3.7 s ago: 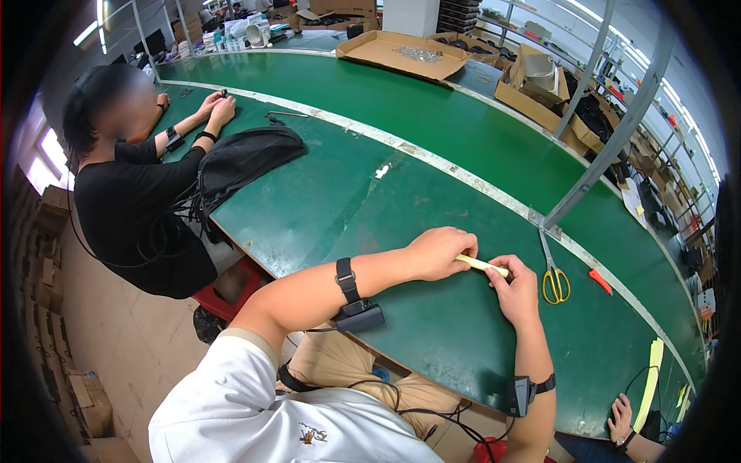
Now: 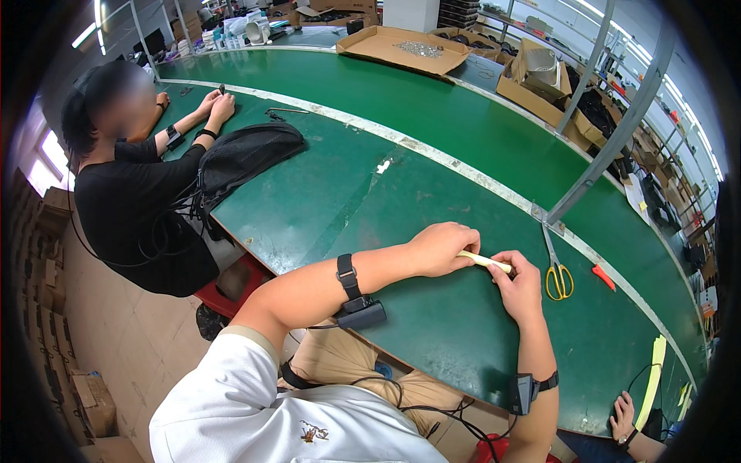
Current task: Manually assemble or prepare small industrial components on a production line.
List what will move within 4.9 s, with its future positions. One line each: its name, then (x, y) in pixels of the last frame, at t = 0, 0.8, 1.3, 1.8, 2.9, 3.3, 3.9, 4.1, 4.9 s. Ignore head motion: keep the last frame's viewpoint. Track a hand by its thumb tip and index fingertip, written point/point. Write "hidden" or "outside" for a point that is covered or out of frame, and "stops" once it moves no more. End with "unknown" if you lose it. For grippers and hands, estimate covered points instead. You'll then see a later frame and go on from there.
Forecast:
pale yellow folded strip: (486, 262) (487, 262) (487, 262) (486, 261) (487, 261) (487, 261) (487, 261) (485, 252) (482, 240)
left hand: (470, 263)/(469, 253) (470, 263)/(470, 252) (470, 262)/(469, 252) (470, 263)/(470, 253) (470, 263)/(469, 253) (471, 263)/(470, 252) (471, 262)/(471, 251) (470, 257)/(468, 244) (465, 246)/(469, 236)

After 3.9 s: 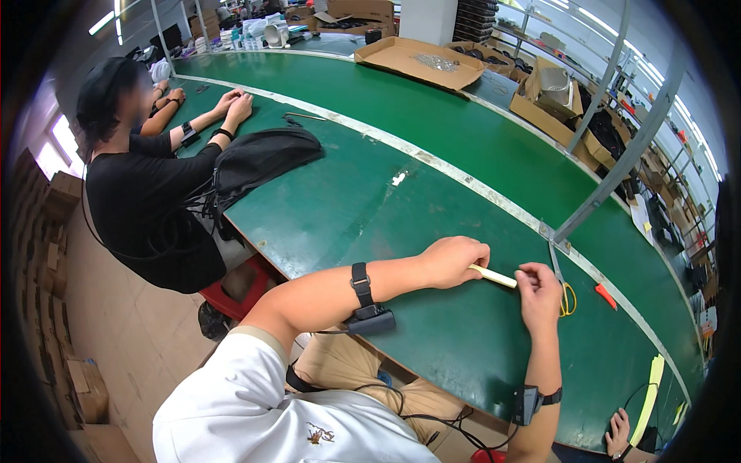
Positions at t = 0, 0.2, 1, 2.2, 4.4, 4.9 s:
pale yellow folded strip: (494, 275) (493, 267) (490, 255) (493, 257) hidden (492, 263)
yellow-handled scissors: (560, 281) (560, 281) (555, 281) (539, 271) (540, 273) (548, 271)
left hand: (478, 276)/(479, 266) (477, 271)/(477, 259) (474, 260)/(478, 250) (477, 259)/(478, 253) unknown
right hand: (521, 272)/(524, 268) (559, 286)/(563, 273) (560, 303)/(563, 288) (528, 273)/(535, 258) (526, 267)/(532, 271) (539, 262)/(539, 267)

